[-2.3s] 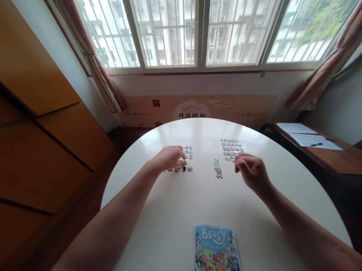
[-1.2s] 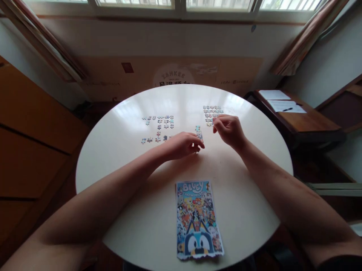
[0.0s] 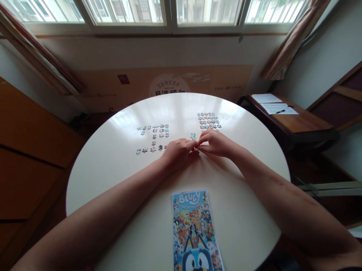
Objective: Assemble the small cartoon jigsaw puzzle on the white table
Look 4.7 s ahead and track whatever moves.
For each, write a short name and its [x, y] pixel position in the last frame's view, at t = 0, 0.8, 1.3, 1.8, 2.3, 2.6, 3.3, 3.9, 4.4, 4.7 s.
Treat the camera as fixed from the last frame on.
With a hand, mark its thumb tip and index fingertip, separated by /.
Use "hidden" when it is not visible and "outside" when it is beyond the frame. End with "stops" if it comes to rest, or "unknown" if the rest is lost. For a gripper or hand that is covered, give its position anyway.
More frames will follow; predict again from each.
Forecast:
left hand: [196, 150]/[196, 150] [194, 152]/[196, 152] [193, 151]/[189, 154] [192, 152]/[193, 155] [193, 151]/[194, 155] [194, 150]/[194, 154] [192, 145]/[187, 150] [146, 119]/[145, 131] [123, 126]/[127, 129] [121, 130]/[126, 128]
right hand: [198, 147]/[196, 150] [199, 148]/[196, 151] [198, 150]/[196, 151] [199, 147]/[197, 147] [201, 151]/[197, 151] [201, 150]/[198, 150] [198, 144]/[201, 148] [207, 123]/[208, 141] [198, 145]/[192, 143] [198, 149]/[192, 147]

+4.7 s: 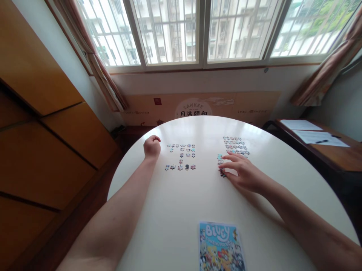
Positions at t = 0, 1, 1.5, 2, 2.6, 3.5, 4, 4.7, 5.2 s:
small blue patterned jigsaw piece: [177, 145] [177, 145] [177, 145] [177, 145] [177, 145] [174, 154] [210, 161] [223, 181] [224, 180]
left hand: [157, 144]/[160, 143] [157, 142]/[162, 142] [152, 142]/[156, 140] [168, 145]/[173, 142] [174, 150]/[176, 147] [177, 155]/[175, 155] [208, 163]/[209, 165] [221, 182]/[223, 178] [218, 180]/[221, 180]
right hand: [226, 172]/[219, 169] [227, 174]/[220, 171] [227, 170]/[219, 167] [227, 168]/[219, 168] [228, 167]/[220, 167] [229, 165]/[221, 165] [232, 164]/[224, 163] [232, 168]/[226, 169] [228, 172]/[224, 175]

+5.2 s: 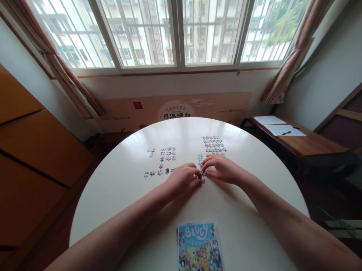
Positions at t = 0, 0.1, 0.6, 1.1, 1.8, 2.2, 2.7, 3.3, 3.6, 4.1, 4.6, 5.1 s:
small pink patterned jigsaw piece: [174, 172] [174, 172] [174, 172] [174, 172] [174, 172] [174, 172] [174, 172] [174, 172] [174, 172] [174, 172] [191, 176] [206, 176]
left hand: [199, 181]/[202, 181] [199, 181]/[202, 181] [202, 178]/[204, 178] [195, 173]/[197, 174] [204, 177]/[204, 179] [194, 165]/[193, 167] [149, 141]/[146, 149] [145, 167]/[144, 168] [160, 166]/[161, 170] [171, 174]/[174, 174] [189, 179]/[192, 178] [204, 179]/[208, 179]
right hand: [206, 172]/[203, 176] [206, 172]/[203, 176] [204, 174]/[203, 177] [204, 177]/[203, 177] [209, 179]/[206, 177] [209, 177]/[207, 174] [207, 159]/[215, 173] [207, 161]/[215, 174] [207, 161]/[215, 173] [206, 160]/[214, 172] [206, 170]/[203, 172] [207, 174]/[204, 177]

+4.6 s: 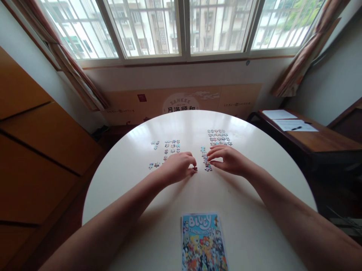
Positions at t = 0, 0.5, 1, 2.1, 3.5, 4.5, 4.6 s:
small pink patterned jigsaw piece: [195, 169] [210, 169] [210, 171] [210, 170] [212, 174] [206, 175] [206, 175]
left hand: [192, 171]/[196, 170] [208, 172]/[212, 171] [210, 173]/[211, 174] [208, 171]/[210, 175] [206, 168]/[207, 171] [160, 141]/[150, 151] [157, 143]/[148, 152]
right hand: [210, 163]/[207, 165] [211, 167]/[207, 170] [211, 167]/[208, 170] [211, 171]/[208, 171] [216, 173]/[217, 174] [207, 160]/[216, 171] [206, 162]/[214, 173]

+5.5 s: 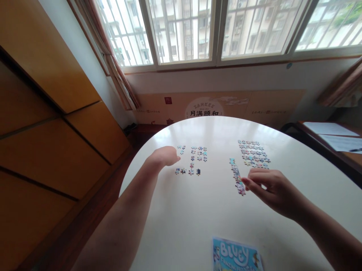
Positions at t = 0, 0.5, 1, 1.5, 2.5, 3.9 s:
small dark multicolored jigsaw piece: [193, 159] [193, 159] [193, 159] [193, 159] [191, 157] [240, 192]
left hand: [180, 159]/[173, 160] [170, 139]/[169, 146] [173, 145]/[178, 145] [182, 148]/[185, 148] [191, 157]/[192, 158] [236, 192]/[241, 192]
right hand: [244, 182]/[250, 195] [245, 182]/[253, 196] [246, 181]/[254, 195] [246, 181]/[255, 195] [247, 174]/[251, 187] [244, 184]/[240, 185]

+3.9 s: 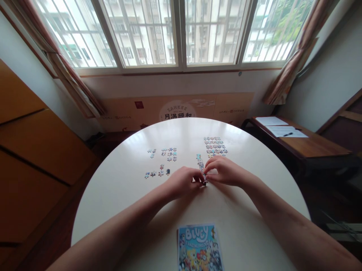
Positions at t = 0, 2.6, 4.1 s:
left hand: [201, 185]/[205, 184] [199, 172]/[194, 176] [150, 138]/[147, 148]
right hand: [207, 177]/[204, 178] outside [205, 184]/[199, 161]

